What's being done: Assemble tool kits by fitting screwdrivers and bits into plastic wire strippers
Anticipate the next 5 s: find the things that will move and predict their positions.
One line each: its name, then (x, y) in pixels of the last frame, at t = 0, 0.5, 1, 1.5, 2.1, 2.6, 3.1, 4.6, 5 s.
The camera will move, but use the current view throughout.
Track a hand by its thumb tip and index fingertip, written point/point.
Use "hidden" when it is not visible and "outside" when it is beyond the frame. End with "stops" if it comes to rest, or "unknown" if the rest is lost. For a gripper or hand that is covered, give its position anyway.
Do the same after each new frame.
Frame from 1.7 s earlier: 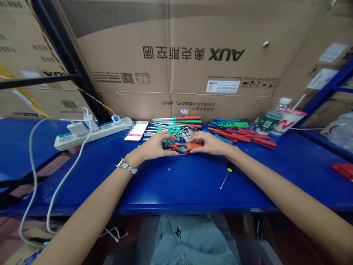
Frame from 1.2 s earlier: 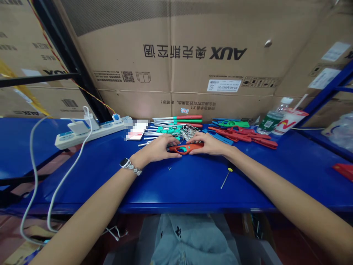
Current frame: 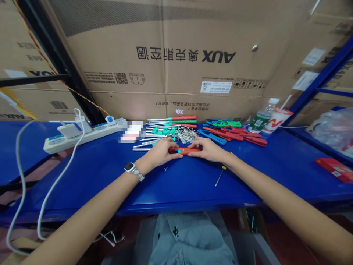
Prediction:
orange-red plastic tool with metal tube: (185, 151) (181, 151) (182, 142) (175, 142) (146, 140) (146, 141) (148, 142) (166, 146) (164, 143)
left hand: (183, 156)/(180, 151) (182, 156)/(182, 146) (177, 132)/(172, 148) (176, 119)/(180, 131) (162, 130)/(155, 137) (156, 135)/(153, 142) (159, 136)/(155, 144) (174, 146)/(169, 151) (173, 143)/(170, 147)
right hand: (189, 155)/(189, 151) (183, 154)/(182, 148) (189, 149)/(189, 147) (173, 151)/(174, 145) (180, 139)/(178, 141) (162, 141)/(166, 141) (167, 139)/(168, 139) (176, 133)/(181, 143) (177, 130)/(181, 140)

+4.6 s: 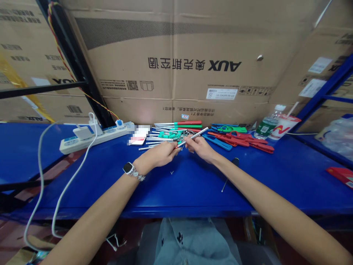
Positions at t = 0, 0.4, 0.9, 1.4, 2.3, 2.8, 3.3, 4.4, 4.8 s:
orange-red plastic tool with metal tube: (172, 150) (171, 147) (172, 149) (171, 147) (175, 146) (182, 135) (183, 140) (187, 146) (183, 160)
small green plastic collar: hidden (192, 143) (205, 133) (201, 131) (178, 145) (196, 132) (200, 128) (178, 142) (170, 160)
left hand: (180, 150)/(175, 155) (179, 147)/(176, 151) (179, 149)/(174, 154) (179, 147)/(174, 153) (178, 150)/(182, 140) (173, 143)/(167, 143) (186, 147)/(179, 156) (180, 149)/(173, 152) (155, 165)/(145, 167)
right hand: (183, 137)/(187, 147) (184, 135)/(187, 145) (203, 126)/(206, 129) (197, 127)/(201, 130) (175, 145)/(178, 144) (196, 129)/(196, 131) (190, 131)/(188, 137) (192, 146)/(191, 152) (184, 162)/(188, 161)

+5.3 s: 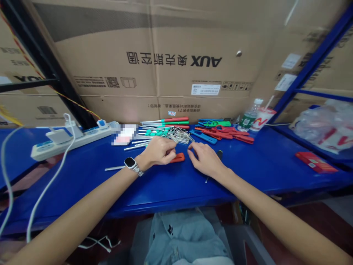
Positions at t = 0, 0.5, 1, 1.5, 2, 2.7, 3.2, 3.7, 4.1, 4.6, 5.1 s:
orange-red plastic tool with metal tube: (170, 158) (170, 158) (170, 158) (170, 158) (170, 158) (170, 158) (170, 158) (170, 158) (170, 158) (170, 158) (160, 158)
black and yellow screwdriver: (218, 159) (191, 151) (194, 146) (158, 128) (156, 127) (164, 137) (186, 129) stops
left hand: (172, 152)/(167, 155) (170, 151)/(165, 156) (175, 158)/(171, 155) (165, 130)/(158, 143) (163, 131)/(158, 140) (149, 124)/(153, 134) (167, 150)/(166, 146) (166, 149)/(163, 152) (166, 149)/(164, 153) (171, 149)/(167, 153) (172, 162)/(163, 160)
right hand: (187, 151)/(186, 153) (182, 140)/(182, 143) (190, 149)/(193, 155) (161, 141)/(166, 146) (156, 135)/(161, 137) (155, 141)/(158, 145) (176, 131)/(177, 134) (173, 133)/(175, 136) (173, 133)/(176, 136) (171, 126)/(174, 137) (172, 127)/(176, 142)

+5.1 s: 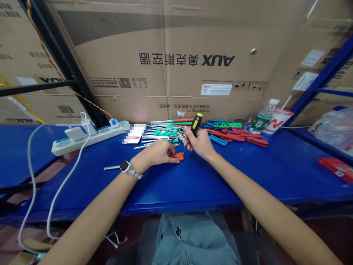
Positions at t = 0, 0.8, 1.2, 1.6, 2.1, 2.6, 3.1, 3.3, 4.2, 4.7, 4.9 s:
black and yellow screwdriver: (194, 128) (186, 130) (182, 129) (180, 130) (179, 130) (179, 130) (177, 130) (177, 130) (181, 129) stops
left hand: (181, 162)/(172, 160) (178, 162)/(170, 159) (186, 126)/(181, 122) (187, 120)/(187, 118) (190, 121)/(185, 122) (188, 122)/(184, 123) (187, 119)/(183, 122) (185, 119)/(182, 118) (187, 119)/(191, 123) stops
right hand: (183, 127)/(186, 142) (175, 131)/(179, 144) (172, 134)/(177, 144) (174, 135)/(177, 138) (172, 137)/(177, 136) (172, 137)/(178, 137) (171, 136)/(176, 136) (172, 136)/(178, 138) stops

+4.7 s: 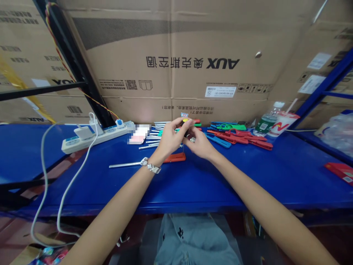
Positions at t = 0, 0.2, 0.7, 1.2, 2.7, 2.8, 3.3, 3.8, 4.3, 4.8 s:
orange-red plastic tool with metal tube: (168, 158) (168, 158) (168, 158) (168, 158) (172, 156) (173, 157) (176, 159) stops
black and yellow screwdriver: (185, 131) (187, 130) (186, 130) (185, 131) (180, 130) (181, 131) (195, 133) (191, 134) (192, 131) (191, 130)
left hand: (193, 120)/(194, 125) (194, 120)/(195, 123) (191, 118)/(196, 121) (192, 120)/(193, 122) (180, 159)/(179, 155) (182, 159)/(180, 155) (186, 161)/(184, 156) stops
right hand: (178, 137)/(183, 137) (179, 136)/(181, 137) (178, 137)/(181, 140) (177, 137)/(181, 137) (175, 136)/(177, 135) (180, 137)/(178, 141) (184, 138)/(192, 136) (181, 139)/(187, 139) (184, 137)/(187, 139) (187, 132)/(186, 136)

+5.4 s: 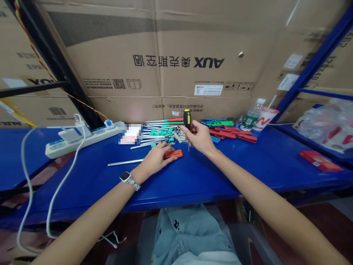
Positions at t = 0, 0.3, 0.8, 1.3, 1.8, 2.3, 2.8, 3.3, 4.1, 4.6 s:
orange-red plastic tool with metal tube: (168, 155) (165, 156) (175, 142) (175, 114) (176, 117) stops
black and yellow screwdriver: (188, 123) (190, 151) (195, 153) (195, 153) (195, 153) (195, 153) (195, 153) (195, 153) hidden hidden
blue plastic handle shell: (214, 138) (214, 138) (214, 138) (214, 138) (214, 138) (214, 138) (205, 135) (201, 132) (172, 152) (173, 146)
left hand: (178, 156)/(176, 152) (171, 160)/(171, 150) (173, 146)/(178, 138) (163, 116)/(166, 116) (162, 120)/(166, 117) (175, 123)/(177, 123) (193, 137)/(194, 138) (187, 131)/(186, 128) (170, 156)/(167, 156) (165, 143)/(164, 143)
right hand: (179, 130)/(187, 136) (187, 154)/(194, 155) (179, 146)/(175, 141) (182, 116)/(182, 115) (184, 118)/(181, 115) (199, 126)/(197, 126) (206, 139)/(203, 134) (202, 140)/(196, 131) (177, 157)/(173, 154) (182, 143)/(176, 143)

